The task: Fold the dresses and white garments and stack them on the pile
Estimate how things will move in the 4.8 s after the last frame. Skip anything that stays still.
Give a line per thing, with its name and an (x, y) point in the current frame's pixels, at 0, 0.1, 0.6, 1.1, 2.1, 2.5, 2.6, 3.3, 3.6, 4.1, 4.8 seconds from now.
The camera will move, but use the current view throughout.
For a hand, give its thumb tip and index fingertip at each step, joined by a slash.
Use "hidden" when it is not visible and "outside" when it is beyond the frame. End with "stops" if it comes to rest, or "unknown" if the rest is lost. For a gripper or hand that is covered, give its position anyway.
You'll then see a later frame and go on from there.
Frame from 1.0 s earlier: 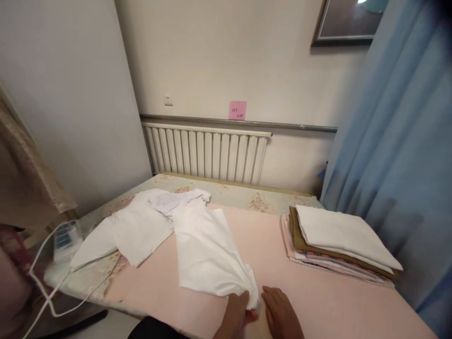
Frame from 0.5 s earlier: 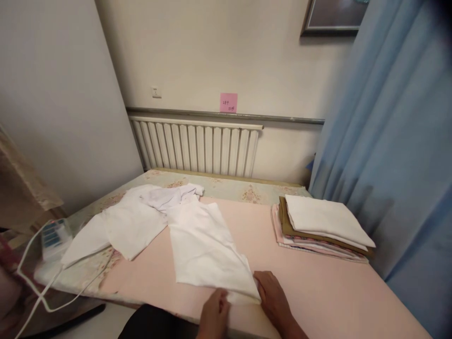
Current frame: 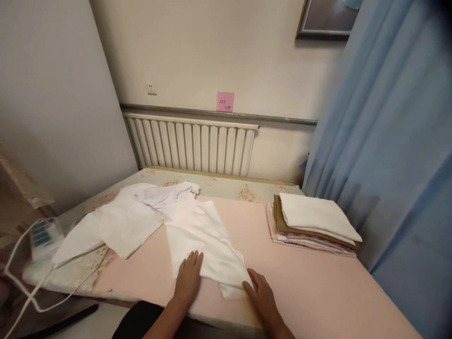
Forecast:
white long-sleeved shirt: (202, 243) (202, 243) (211, 252) (214, 258) (249, 261) (232, 237) (232, 231) (233, 233) (235, 243) (237, 260) (234, 257)
left hand: (190, 271)/(201, 255) (191, 268)/(201, 254) (216, 290)/(226, 276) (230, 308)/(239, 288) (197, 274)/(203, 269) (198, 245)/(199, 246) (197, 246)/(199, 246) (197, 252)/(198, 252) (195, 267)/(196, 265) (195, 292)/(198, 290) (206, 251)/(204, 243)
right hand: (247, 282)/(246, 271) (245, 283)/(244, 270) (244, 281)/(238, 276) (247, 276)/(246, 266) (280, 222)/(277, 217) unknown

